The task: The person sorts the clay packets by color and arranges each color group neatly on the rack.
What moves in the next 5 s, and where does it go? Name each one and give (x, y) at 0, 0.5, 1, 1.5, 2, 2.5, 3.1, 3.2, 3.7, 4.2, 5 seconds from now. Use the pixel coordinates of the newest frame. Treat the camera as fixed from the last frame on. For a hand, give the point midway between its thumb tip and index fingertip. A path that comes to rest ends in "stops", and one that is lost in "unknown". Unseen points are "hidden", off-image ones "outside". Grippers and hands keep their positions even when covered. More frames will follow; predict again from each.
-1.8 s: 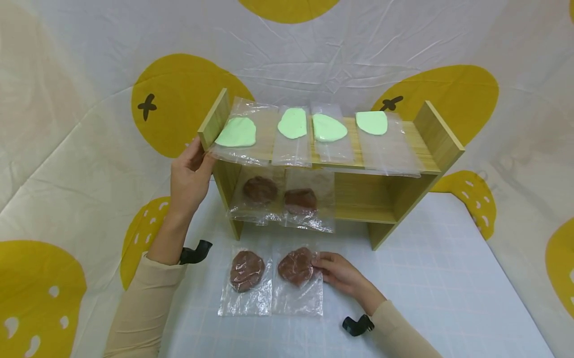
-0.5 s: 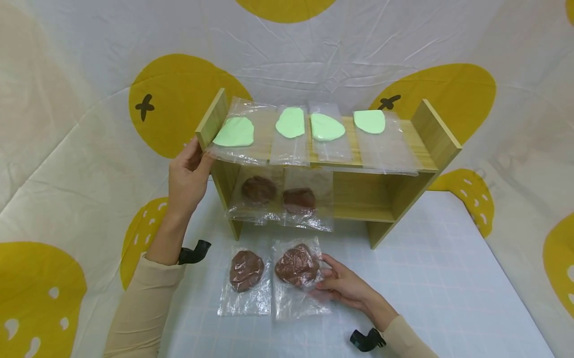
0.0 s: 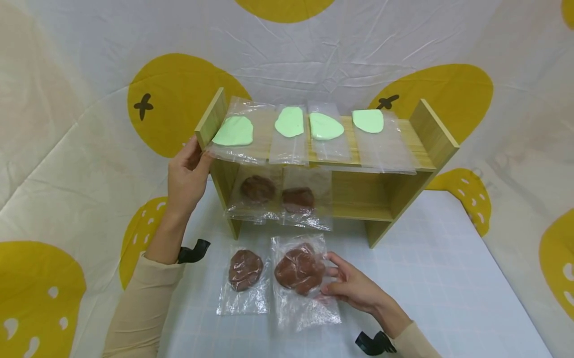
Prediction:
brown clay in clear bag: (302, 277) (326, 251) (338, 208) (338, 200) (339, 203) (338, 206) (336, 197) stops
right hand: (319, 274) (345, 251) (354, 215) (356, 204) (372, 220) (366, 237) (359, 225) (358, 224) (358, 225) (337, 242) (294, 242)

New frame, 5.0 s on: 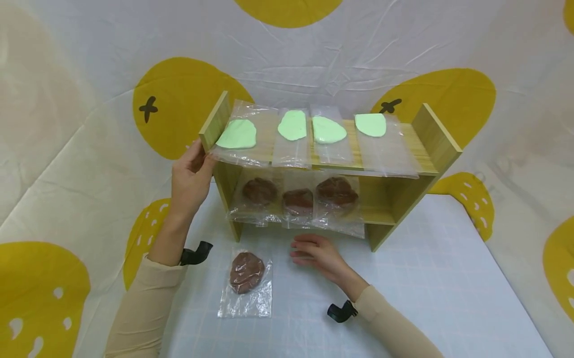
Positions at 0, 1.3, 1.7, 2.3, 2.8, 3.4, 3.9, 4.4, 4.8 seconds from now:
brown clay in clear bag: (247, 280) (245, 280) (247, 277) (257, 270) (258, 271) (262, 270) (266, 276) (287, 259) (337, 221)
right hand: (296, 244) (268, 268) (267, 262) (268, 268) (269, 270) (274, 271) (281, 276) (306, 258) (354, 225)

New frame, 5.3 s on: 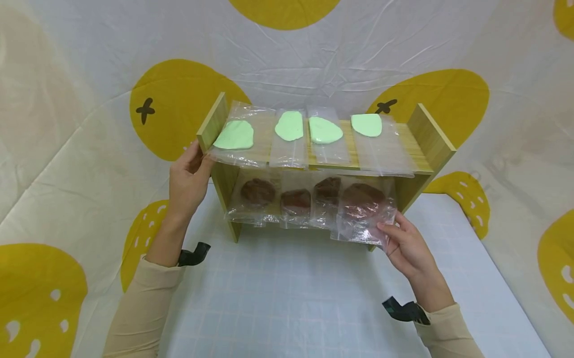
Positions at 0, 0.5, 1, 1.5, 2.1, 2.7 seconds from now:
right hand: (380, 213) (389, 226) (380, 243) (380, 237) (385, 227) (385, 228)

